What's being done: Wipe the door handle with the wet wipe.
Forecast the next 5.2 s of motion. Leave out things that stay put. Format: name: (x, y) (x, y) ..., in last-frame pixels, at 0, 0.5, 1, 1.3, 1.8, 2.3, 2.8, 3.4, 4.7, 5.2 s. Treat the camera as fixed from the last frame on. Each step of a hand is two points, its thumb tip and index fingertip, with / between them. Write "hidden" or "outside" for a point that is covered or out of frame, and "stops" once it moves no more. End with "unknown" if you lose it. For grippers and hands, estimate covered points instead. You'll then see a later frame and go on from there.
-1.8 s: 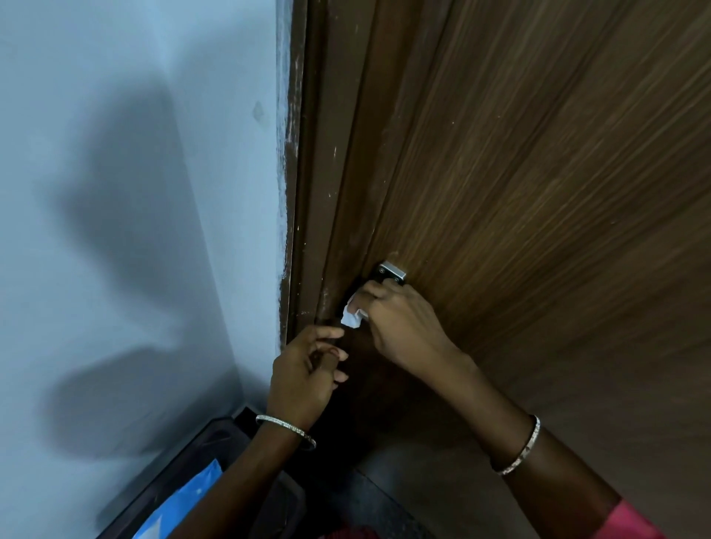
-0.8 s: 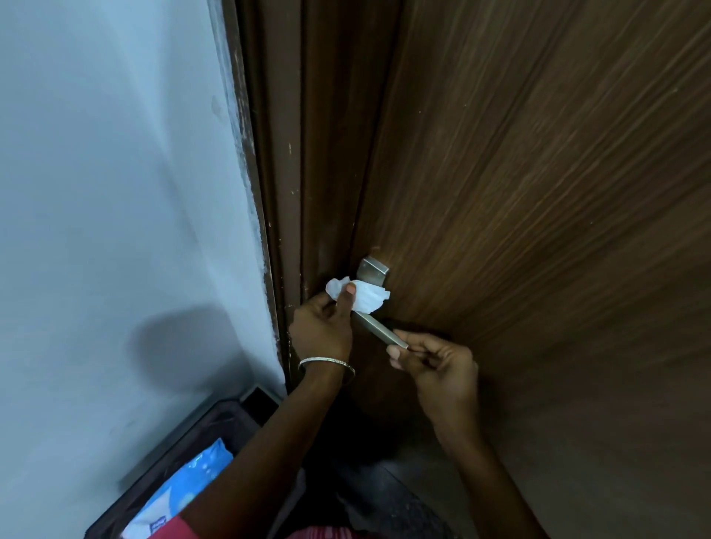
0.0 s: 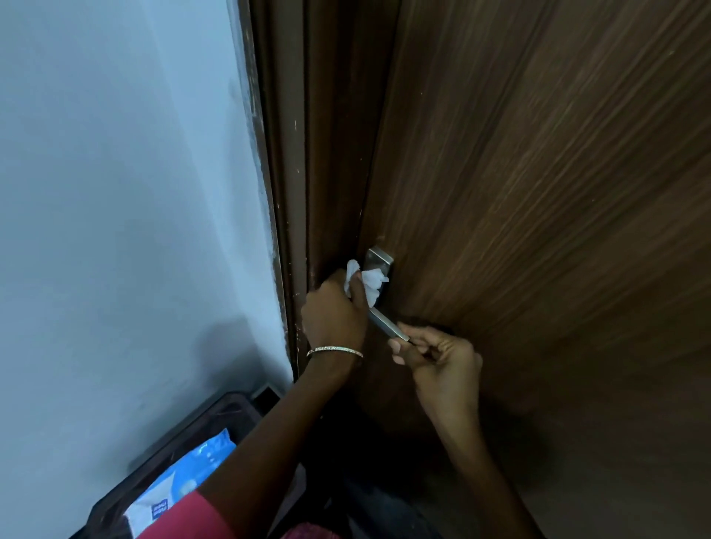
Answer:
white wet wipe: (367, 282) (368, 269) (362, 268) (373, 258) (365, 266) (365, 256) (359, 260) (360, 307) (386, 310) (370, 323)
left hand: (357, 265)/(354, 275) (360, 270)/(349, 257) (357, 267)/(362, 274) (359, 251)/(362, 251) (353, 266)/(359, 266) (367, 255)/(365, 251) (351, 266)/(358, 262) (354, 307)/(363, 297) (376, 306)/(369, 297) (357, 310)/(361, 301)

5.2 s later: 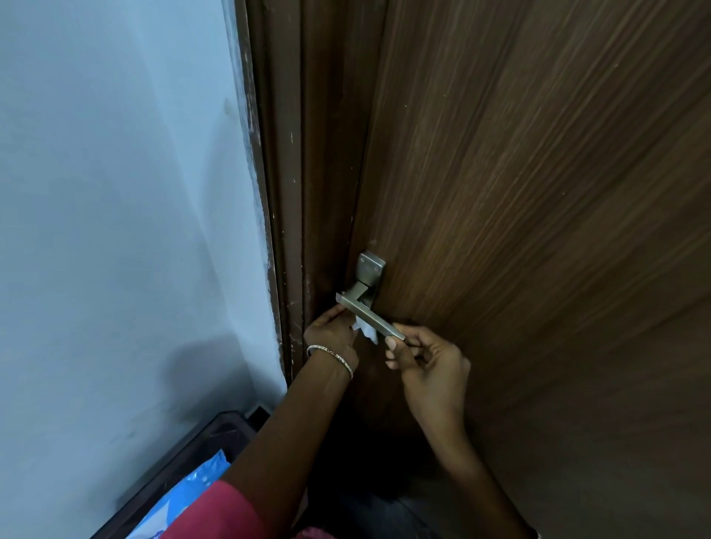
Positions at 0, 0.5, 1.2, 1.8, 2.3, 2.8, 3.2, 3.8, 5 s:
white wet wipe: (364, 327) (364, 326) (351, 262) (349, 267) (368, 252) (371, 253) (359, 249) (368, 259) (347, 315)
left hand: (351, 316)/(355, 306) (341, 297)/(350, 297) (347, 273)/(351, 264) (350, 276)/(351, 265) (359, 262)/(366, 248) (366, 274)/(372, 256) (352, 271)/(358, 252) (375, 287)/(379, 275) (336, 309)/(346, 301)

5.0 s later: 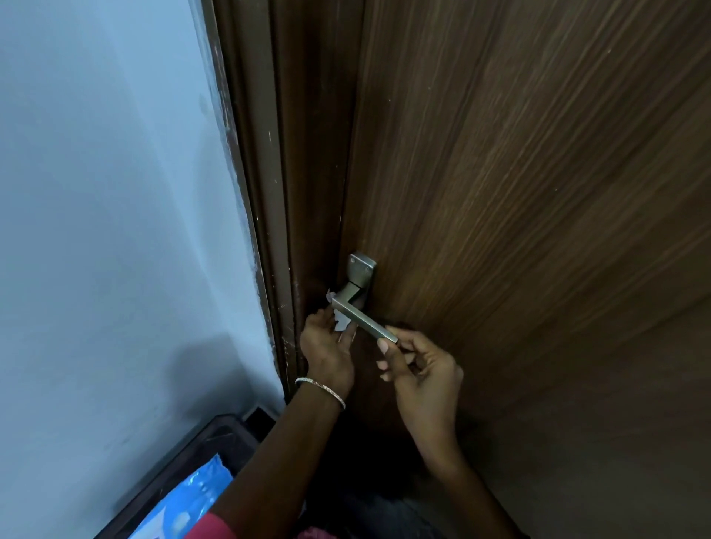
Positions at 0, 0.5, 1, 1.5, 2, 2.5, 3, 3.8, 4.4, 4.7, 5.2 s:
white wet wipe: (340, 317) (375, 314) (348, 326) (332, 297) (326, 304) (333, 288) (363, 341) (373, 343) (370, 323) (331, 297) (401, 369)
left hand: (328, 311)/(339, 303) (359, 318)/(373, 310) (344, 320)/(353, 313) (333, 304)/(334, 288) (317, 311)/(326, 293) (336, 296)/(339, 283) (358, 334)/(362, 322) (307, 331)/(319, 307) (301, 329)/(318, 309) (307, 329)/(324, 309) (308, 337)/(323, 318)
right hand: (385, 341)/(385, 328) (385, 341)/(383, 329) (385, 344)/(386, 326) (382, 342)/(384, 329) (381, 344)/(383, 330) (383, 346)/(384, 330) (402, 333)/(399, 316) (374, 353)/(373, 318) (383, 346)/(372, 319) (341, 323)/(333, 294) (404, 372)/(405, 349)

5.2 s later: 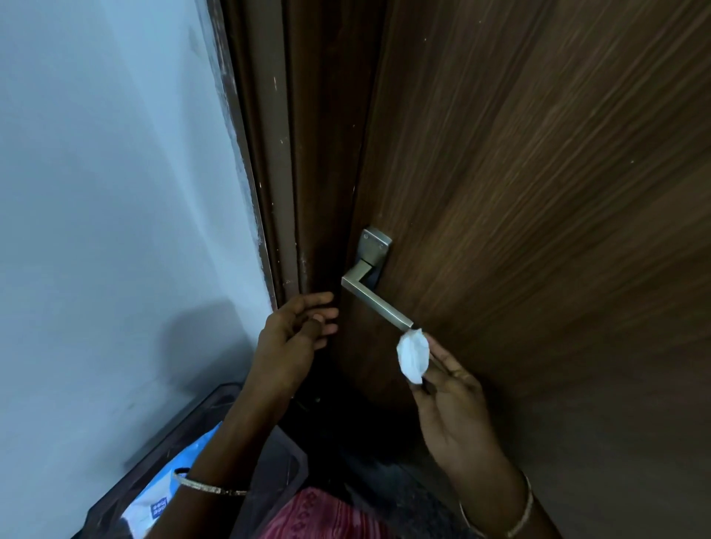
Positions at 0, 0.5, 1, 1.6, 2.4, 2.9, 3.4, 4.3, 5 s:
white wet wipe: (413, 355) (374, 308) (376, 309) (412, 333) (334, 276) (392, 318) (391, 334) (387, 291) (384, 428)
left hand: (316, 318)/(332, 298) (308, 315)/(323, 300) (316, 309)/(331, 295) (321, 311)/(337, 297) (319, 313)/(335, 300) (323, 315)/(337, 301) (331, 320)/(345, 307) (329, 330)/(344, 317) (360, 430)/(363, 395)
right hand: (417, 358)/(419, 334) (366, 319)/(356, 296) (365, 317)/(358, 294) (407, 341)/(400, 311) (345, 313)/(337, 280) (414, 334)/(397, 307) (389, 335)/(381, 321) (394, 293)/(385, 291) (387, 432)/(388, 422)

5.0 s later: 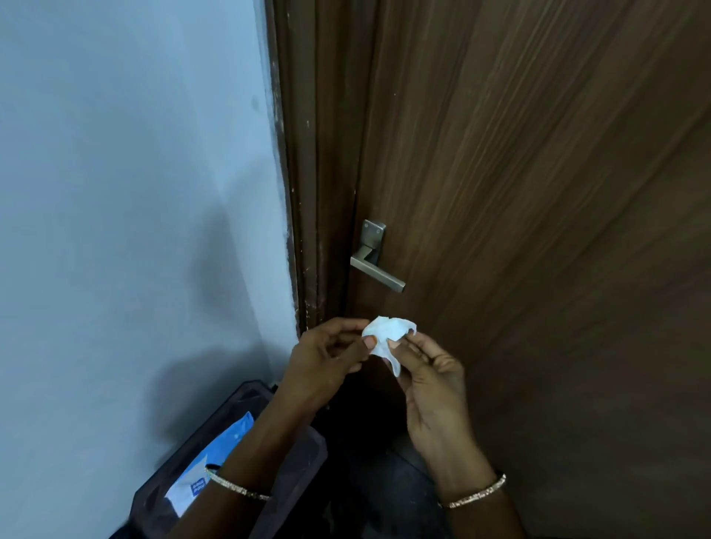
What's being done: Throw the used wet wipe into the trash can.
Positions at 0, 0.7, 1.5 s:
white wet wipe: (388, 339) outside outside
left hand: (372, 340)/(372, 323) outside outside
right hand: (390, 342)/(390, 332) outside outside

